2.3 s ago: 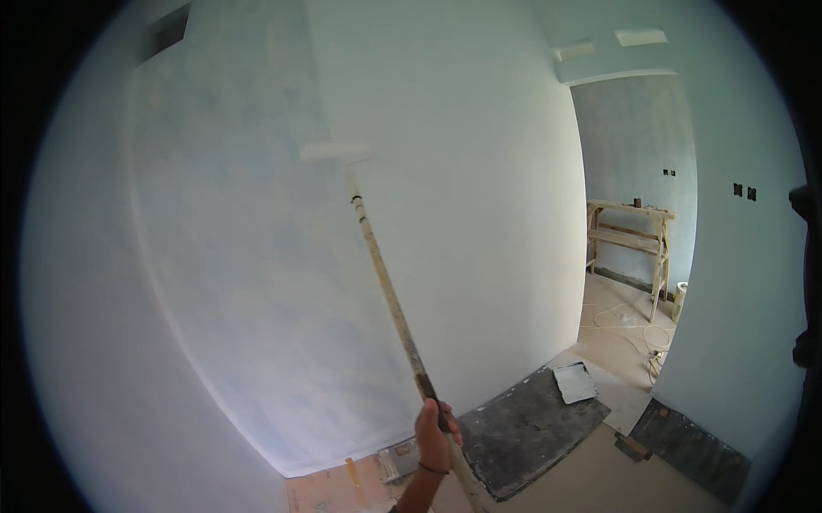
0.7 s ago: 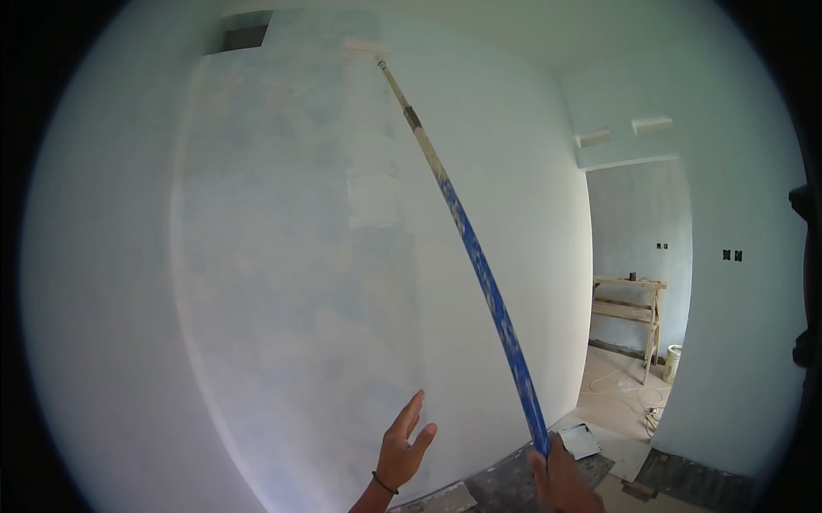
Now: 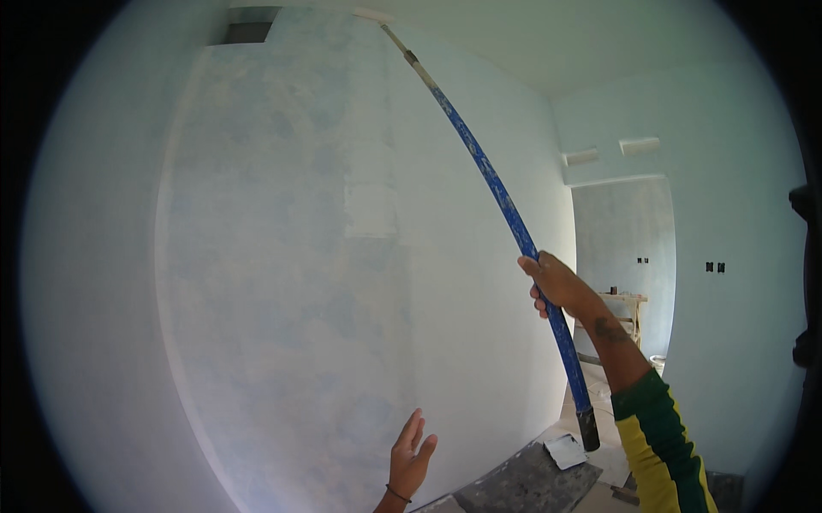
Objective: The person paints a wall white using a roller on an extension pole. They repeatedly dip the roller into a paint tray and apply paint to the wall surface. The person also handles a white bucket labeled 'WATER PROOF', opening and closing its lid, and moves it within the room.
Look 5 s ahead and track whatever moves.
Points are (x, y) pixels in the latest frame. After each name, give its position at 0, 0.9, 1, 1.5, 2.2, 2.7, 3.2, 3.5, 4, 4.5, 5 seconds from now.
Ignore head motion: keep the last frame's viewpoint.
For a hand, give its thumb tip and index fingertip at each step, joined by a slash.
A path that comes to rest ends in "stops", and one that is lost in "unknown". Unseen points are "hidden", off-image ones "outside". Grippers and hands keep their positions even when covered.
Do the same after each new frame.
paint roller on extension pole: (439, 97) (551, 301) (562, 357) (514, 441) (430, 179) (437, 94) (464, 144) (464, 321) (470, 278) (463, 428) (444, 250)
left hand: (434, 433)/(417, 410) (519, 247)/(511, 256) (526, 280)/(521, 287) (516, 389)/(490, 378) (479, 253)/(460, 224) (480, 293)/(461, 261) (486, 265)/(467, 234) (490, 393)/(496, 356) (482, 347)/(503, 311) (496, 508)/(511, 477) (450, 466)/(418, 430)
right hand: (524, 256)/(531, 274) outside outside outside (499, 463)/(508, 444) (531, 239)/(543, 255) (574, 381)/(585, 383) outside outside/(583, 509) outside outside/(531, 501)

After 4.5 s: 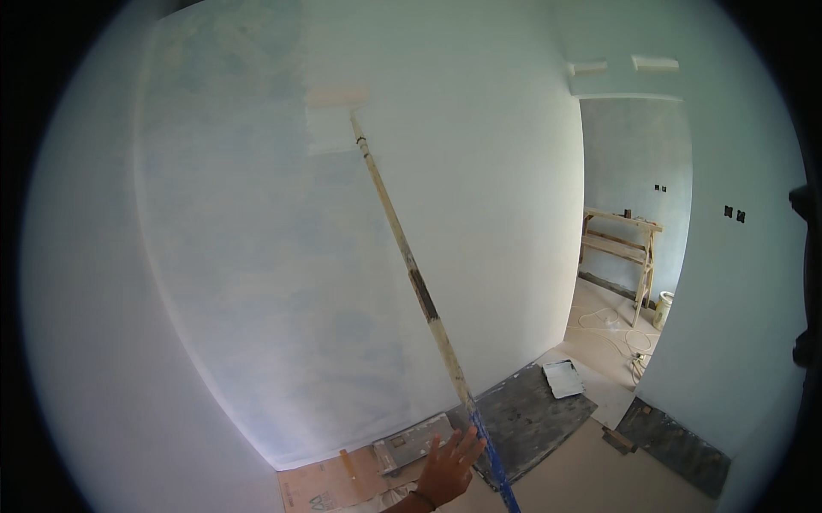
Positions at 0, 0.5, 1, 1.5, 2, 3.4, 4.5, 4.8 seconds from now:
paint roller on extension pole: (452, 366) (414, 186) outside (394, 9) (385, 4) (518, 443) outside (490, 499)
left hand: (466, 464)/(482, 436) (417, 425)/(383, 388) (372, 424)/(334, 397) (441, 367)/(398, 326) (511, 410)/(469, 367) (490, 355)/(488, 362) (490, 474)/(490, 474) (477, 474)/(477, 475)
right hand: outside (487, 475)/(502, 460) (536, 167)/(559, 196) (566, 213)/(587, 236) (545, 165)/(565, 190) outside unknown

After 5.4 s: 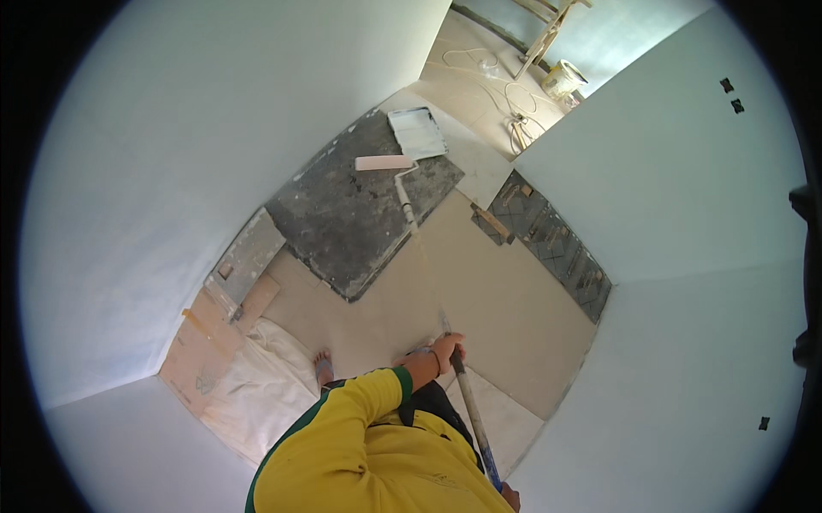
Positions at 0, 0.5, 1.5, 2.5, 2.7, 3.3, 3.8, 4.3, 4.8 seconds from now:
paint roller on extension pole: (464, 382) (520, 291) (513, 172) (540, 191) (551, 205) (542, 206) (547, 264) (528, 317) (388, 377)
left hand: (462, 339)/(461, 341) (504, 264)/(503, 263) (491, 166)/(486, 165) (519, 186)/(517, 187) (529, 198)/(527, 199) (514, 192)/(514, 194) (529, 240)/(527, 240) (534, 301)/(527, 296) (437, 495)/(411, 447)
right hand: (487, 485)/(498, 486) (555, 383)/(563, 366) (569, 216)/(566, 204) (609, 240)/(605, 228) (621, 251)/(616, 240) (601, 247)/(598, 240) (594, 332)/(595, 326) (556, 420)/(559, 410) (497, 454)/(498, 440)

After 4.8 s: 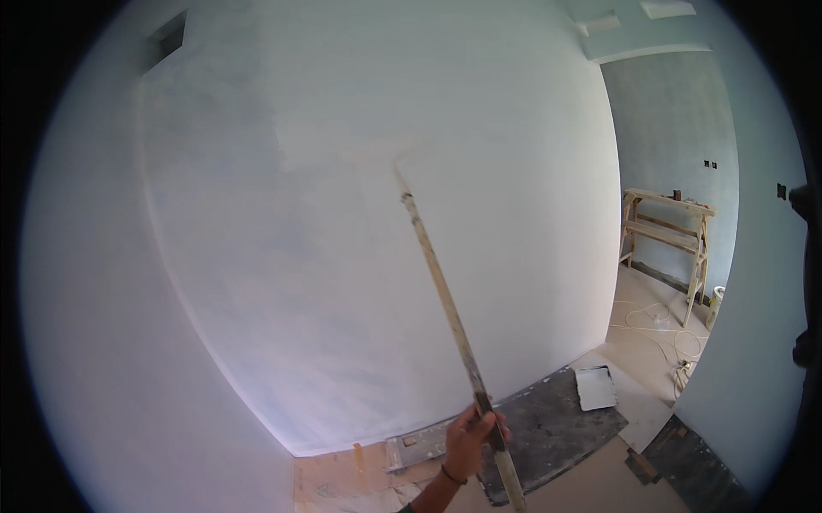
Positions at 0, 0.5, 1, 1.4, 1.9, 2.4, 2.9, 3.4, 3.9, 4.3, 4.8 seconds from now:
paint roller on extension pole: (498, 442) (335, 422) (292, 414) (284, 348) (220, 243) (189, 161) (181, 167) (196, 143) (242, 138) (223, 258) (201, 276)
left hand: (491, 414)/(493, 403) (283, 366)/(298, 358) (267, 356)/(279, 356) (231, 404)/(245, 385) (262, 457)/(293, 464) (238, 286)/(258, 296) (230, 247)/(251, 248) (239, 257)/(262, 255) (204, 139)/(220, 140) (228, 176)/(229, 183) (210, 218)/(216, 209)
right hand: outside outside outside outside (253, 435)/(279, 443) (231, 249)/(250, 263) (235, 209)/(251, 220) (232, 225)/(250, 240) (211, 307)/(231, 316) outside (219, 499)/(238, 509)

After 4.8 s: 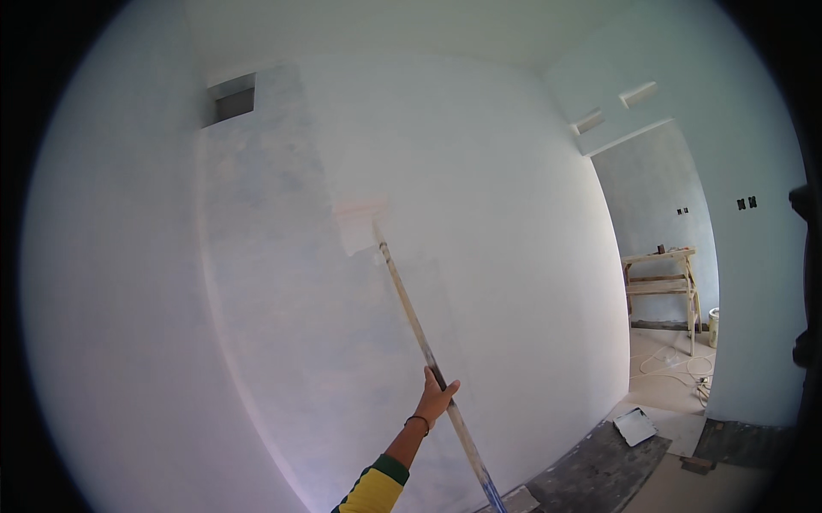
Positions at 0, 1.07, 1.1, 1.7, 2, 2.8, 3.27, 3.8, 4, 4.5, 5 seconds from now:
paint roller on extension pole: (462, 433) (480, 345) (488, 357) (544, 495) outside outside outside outside outside outside (573, 487)
left hand: (458, 381)/(434, 371) (470, 296)/(436, 276) (472, 303)/(439, 284) (508, 426)/(496, 424) (524, 469)/(520, 471) outside outside outside outside (549, 487)/(552, 491) (541, 427)/(541, 433)
right hand: outside (552, 479)/(560, 493) (561, 492)/(569, 505) outside unknown

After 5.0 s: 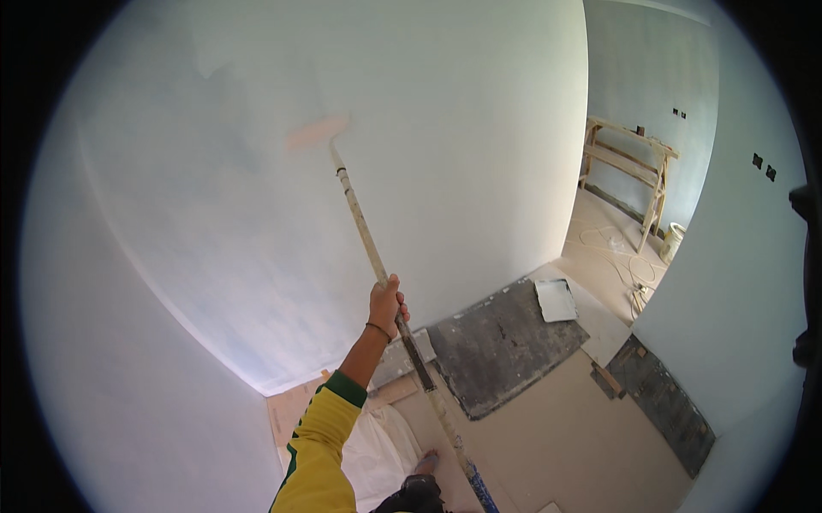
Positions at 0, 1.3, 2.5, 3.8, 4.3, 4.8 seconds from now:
paint roller on extension pole: (430, 390) (462, 429) (462, 419) (462, 351) (444, 253) (480, 470)
left hand: (395, 274)/(396, 284) (429, 345)/(430, 352) (446, 383)/(447, 389) (425, 239)/(426, 246) (393, 109)/(393, 120) (436, 360)/(440, 374)
right hand: outside outside outside outside (508, 453)/(520, 455) outside

